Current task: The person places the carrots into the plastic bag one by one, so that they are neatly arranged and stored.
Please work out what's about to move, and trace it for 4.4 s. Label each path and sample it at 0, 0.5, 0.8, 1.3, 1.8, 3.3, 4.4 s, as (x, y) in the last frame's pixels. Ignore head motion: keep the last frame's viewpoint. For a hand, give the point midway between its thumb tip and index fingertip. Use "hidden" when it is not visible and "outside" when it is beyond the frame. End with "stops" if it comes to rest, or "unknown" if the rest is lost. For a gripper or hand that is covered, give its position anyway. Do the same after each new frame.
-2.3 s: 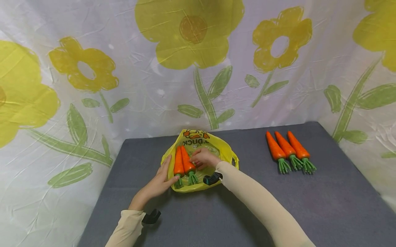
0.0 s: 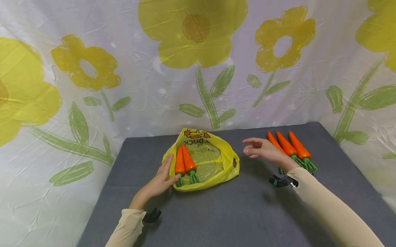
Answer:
orange toy carrot with green top: (276, 145) (276, 145) (276, 145) (276, 152) (276, 152) (271, 156) (266, 158)
right hand: (239, 146) (261, 138) (268, 137) (267, 137) (268, 138) (263, 149) (259, 151)

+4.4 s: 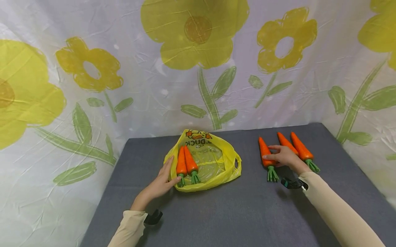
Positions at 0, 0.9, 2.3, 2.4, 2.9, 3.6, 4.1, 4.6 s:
orange toy carrot with green top: (267, 158) (264, 157) (245, 152) (243, 152) (237, 153) (227, 157) (219, 159) (213, 160)
right hand: (261, 151) (259, 151) (240, 146) (239, 146) (233, 147) (222, 150) (214, 153) (207, 153)

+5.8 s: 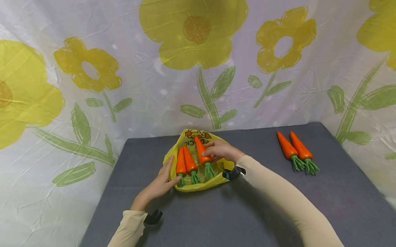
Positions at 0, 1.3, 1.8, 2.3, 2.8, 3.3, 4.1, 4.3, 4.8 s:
orange toy carrot with green top: (204, 156) (200, 160) stops
right hand: (199, 150) (195, 155) (195, 157) (195, 158) (195, 159) (194, 158) (195, 158) (196, 158) (199, 155)

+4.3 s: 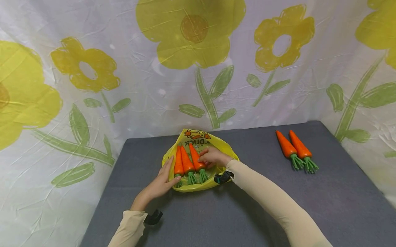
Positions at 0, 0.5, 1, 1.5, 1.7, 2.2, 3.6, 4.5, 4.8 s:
right hand: (195, 157) (198, 155) (206, 150) (224, 148) (233, 148) (257, 140) (281, 135) (282, 138) (280, 139)

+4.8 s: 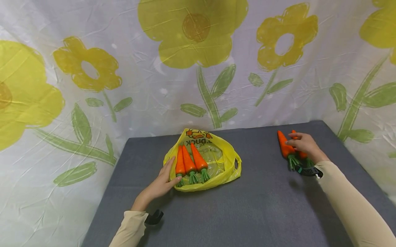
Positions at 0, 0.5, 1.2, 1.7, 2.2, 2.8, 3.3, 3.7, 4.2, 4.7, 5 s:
orange toy carrot with green top: (288, 150) (284, 149) (281, 150) (280, 152) (280, 151) (276, 150) (270, 149) (265, 148) (259, 148) (250, 151) (245, 152)
right hand: (282, 139) (279, 141) (275, 142) (273, 144) (273, 144) (269, 143) (264, 142) (258, 141) (251, 141) (241, 143) (236, 144)

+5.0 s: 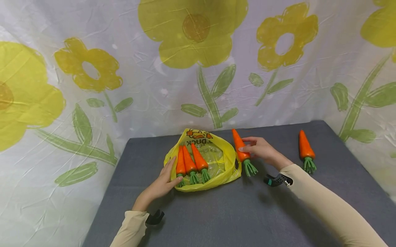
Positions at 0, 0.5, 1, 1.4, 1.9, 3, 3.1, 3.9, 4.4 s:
orange toy carrot with green top: (243, 152) (236, 153) (230, 153) (226, 153) (219, 155) (211, 154) (211, 153) (209, 156) (210, 158)
right hand: (236, 144) (230, 145) (224, 145) (219, 146) (212, 148) (205, 146) (204, 146) (204, 150) (204, 151)

